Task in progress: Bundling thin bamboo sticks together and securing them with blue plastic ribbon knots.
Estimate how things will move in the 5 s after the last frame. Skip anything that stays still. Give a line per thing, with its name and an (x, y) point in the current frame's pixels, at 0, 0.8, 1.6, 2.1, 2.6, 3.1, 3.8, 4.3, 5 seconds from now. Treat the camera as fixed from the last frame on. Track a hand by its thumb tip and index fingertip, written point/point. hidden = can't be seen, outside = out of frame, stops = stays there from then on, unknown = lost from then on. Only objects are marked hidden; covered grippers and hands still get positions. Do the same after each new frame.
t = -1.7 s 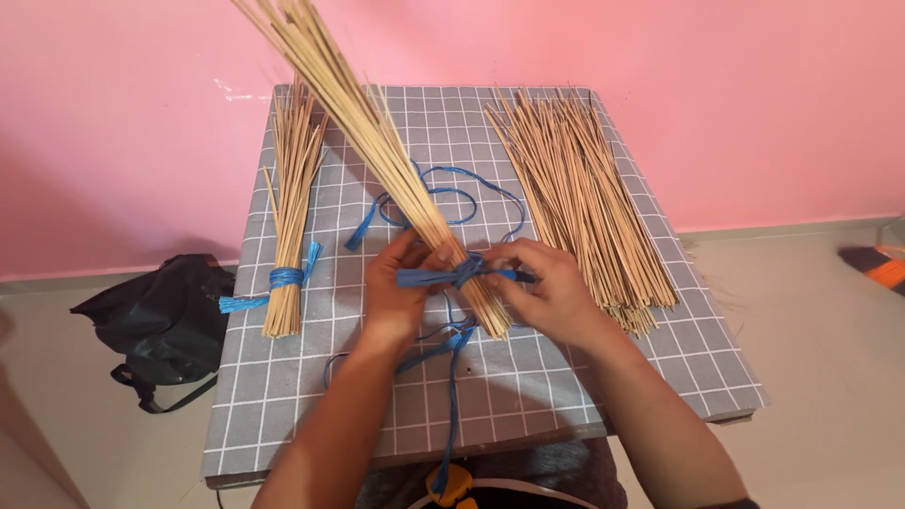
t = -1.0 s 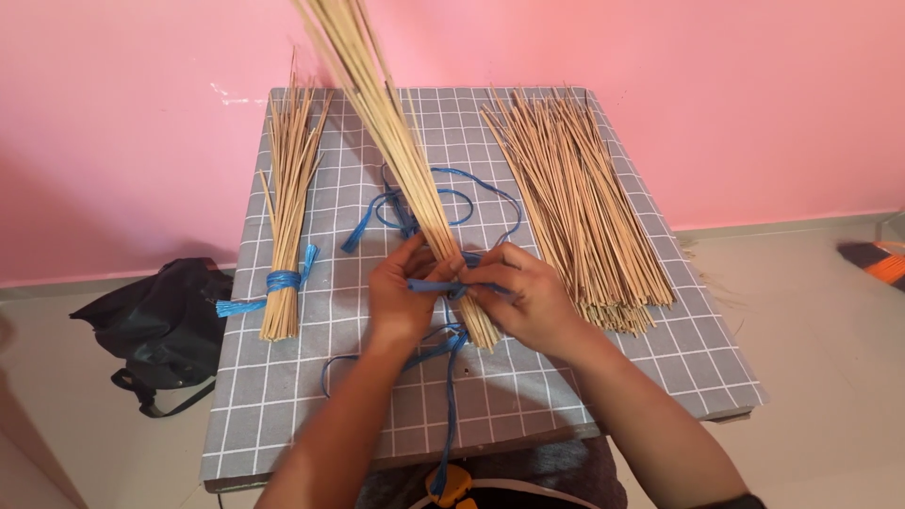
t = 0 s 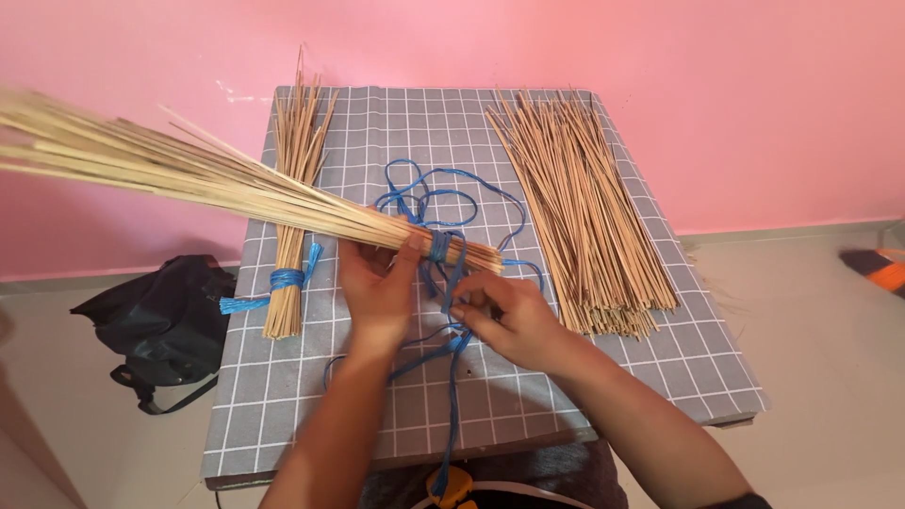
bundle of thin bamboo sticks: (247, 191) (235, 201) (228, 216) (259, 173) (252, 180) (252, 185) (251, 209) (308, 169) (325, 154)
blue plastic ribbon: (444, 254) (416, 268) (430, 266) (441, 304) (446, 293) (459, 321) (519, 243) (437, 244) (419, 261)
left hand: (421, 238)/(373, 212) (344, 226)/(342, 228) (351, 229)/(350, 230) (387, 236)/(401, 244) (384, 234)/(406, 251) (369, 231)/(387, 244) (300, 222)/(307, 226) (373, 236)/(382, 253) (417, 245)/(428, 244)
right hand: (457, 312)/(456, 298) (494, 265)/(485, 252) (525, 254)/(511, 232) (424, 304)/(416, 261) (418, 318)/(424, 253) (429, 307)/(421, 243) (491, 262)/(473, 242) (442, 204)/(455, 162) (411, 335)/(430, 223)

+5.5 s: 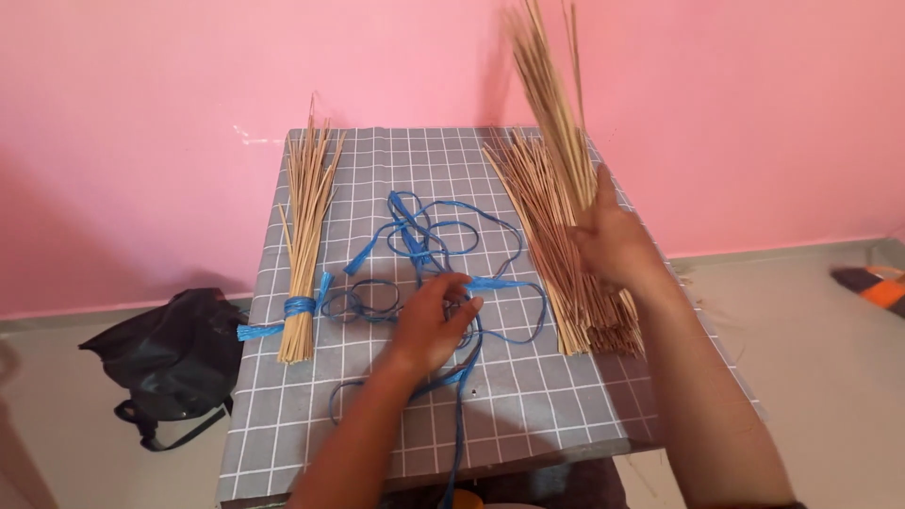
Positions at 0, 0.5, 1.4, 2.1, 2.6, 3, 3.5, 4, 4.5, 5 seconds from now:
bundle of thin bamboo sticks: (577, 181) (571, 214) (587, 230) hidden hidden hidden hidden hidden hidden hidden
bundle of thin bamboo sticks: (305, 238) (305, 238) (305, 238) (305, 238) (305, 238) (305, 238) (305, 238) (306, 234) (301, 207) (354, 170)
blue plastic ribbon: (298, 305) (298, 305) (298, 305) (298, 305) (298, 305) (298, 305) (298, 305) (320, 290) (294, 299) (427, 270)
left hand: (480, 304)/(468, 282) (485, 308)/(471, 290) (488, 310)/(474, 293) (483, 309)/(473, 294) (483, 308)/(472, 295) (474, 297)/(473, 287) (366, 268)/(361, 253) (312, 289)/(289, 297) (288, 289)/(303, 290) (418, 256)/(421, 224)
right hand: (562, 244)/(591, 192) (573, 252)/(602, 212) (602, 228)/(618, 214) (589, 239)/(611, 229) (588, 239)/(608, 232) (593, 237)/(609, 230) (615, 226)/(621, 224) (613, 229)/(619, 226) (640, 207)/(652, 198) (512, 277)/(502, 241)

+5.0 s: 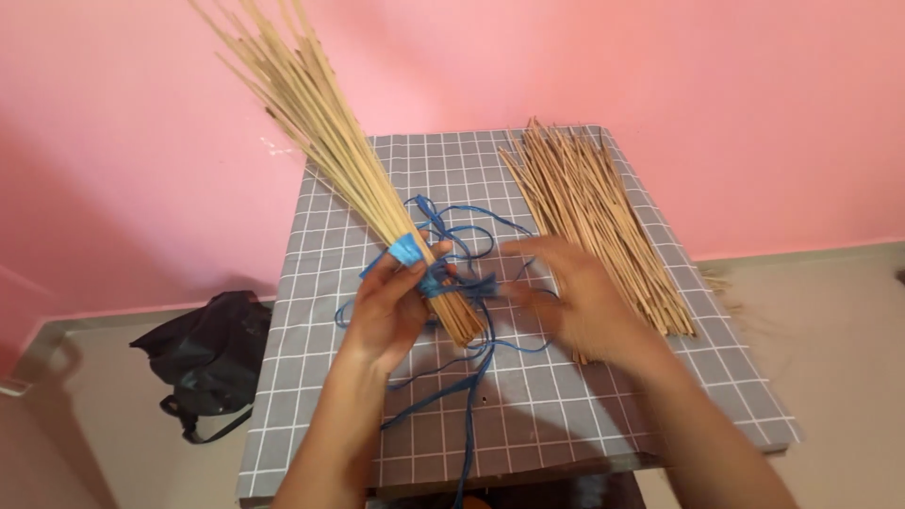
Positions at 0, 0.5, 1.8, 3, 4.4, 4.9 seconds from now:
bundle of thin bamboo sticks: (361, 181) (368, 195) (406, 203) (430, 197) (624, 160) (639, 173)
blue plastic ribbon: (431, 279) (438, 290) (452, 289) (438, 300) (466, 301) (476, 299)
left hand: (423, 265)/(428, 233) (381, 247)/(435, 251) (469, 311)/(457, 265) (396, 254)/(460, 248) (507, 324)/(471, 257) (511, 335)/(473, 252)
right hand: (515, 286)/(505, 249) (461, 300)/(463, 291) (472, 295)/(469, 291) (478, 287)/(467, 276) (503, 222)/(514, 216) (526, 225)/(536, 223)

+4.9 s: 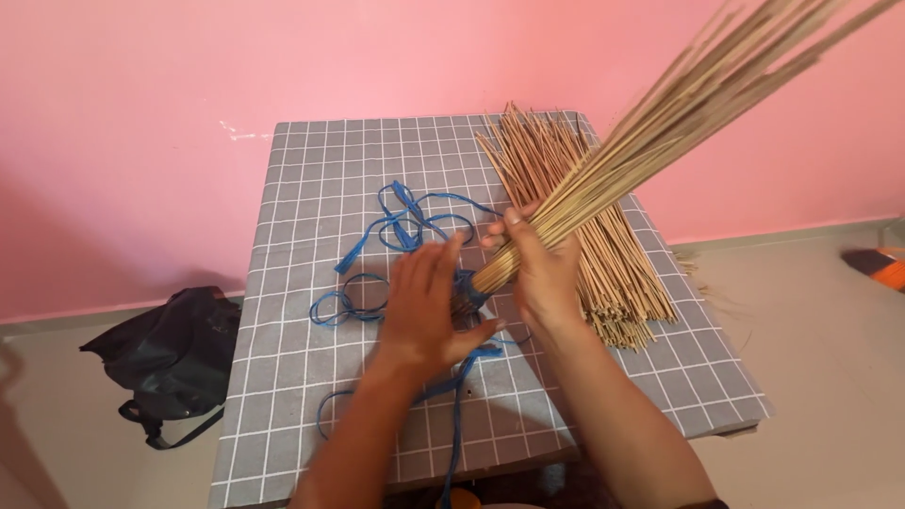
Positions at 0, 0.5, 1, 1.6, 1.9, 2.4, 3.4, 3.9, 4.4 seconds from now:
bundle of thin bamboo sticks: (629, 156) (620, 162) (637, 171) (676, 186) (640, 172) (563, 163) (553, 177) (548, 175) (512, 177)
blue plastic ribbon: (468, 291) (455, 312) (459, 353) (337, 281) (353, 299) stops
left hand: (498, 325)/(458, 240) (480, 317)/(460, 285) (486, 319)/(471, 301) (474, 318)/(427, 231) (475, 310)/(448, 233) (479, 296)/(466, 253) (519, 330)/(517, 294) (511, 317)/(498, 277) (499, 308)/(494, 282)
right hand: (512, 211)/(522, 209) (498, 222)/(509, 224) (536, 205)/(548, 208) (606, 188)/(622, 182) (550, 199)/(563, 186) (484, 231)/(493, 225) (459, 281)/(465, 250) (479, 242)/(490, 233) (461, 254)/(469, 236)

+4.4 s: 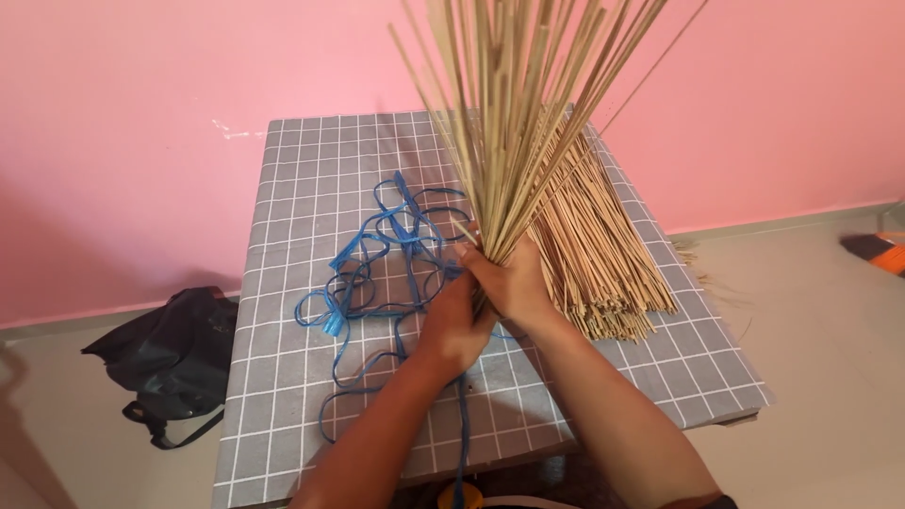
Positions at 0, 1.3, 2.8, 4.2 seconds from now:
bundle of thin bamboo sticks: (509, 170) (296, 173) (472, 169) (572, 213)
left hand: (498, 302)/(493, 276) (414, 242)/(422, 250) (492, 321)/(489, 314) (499, 325)/(499, 291)
right hand: (459, 249)/(467, 230) (462, 253)/(437, 230) (431, 279)/(433, 278) (559, 216)/(590, 211)

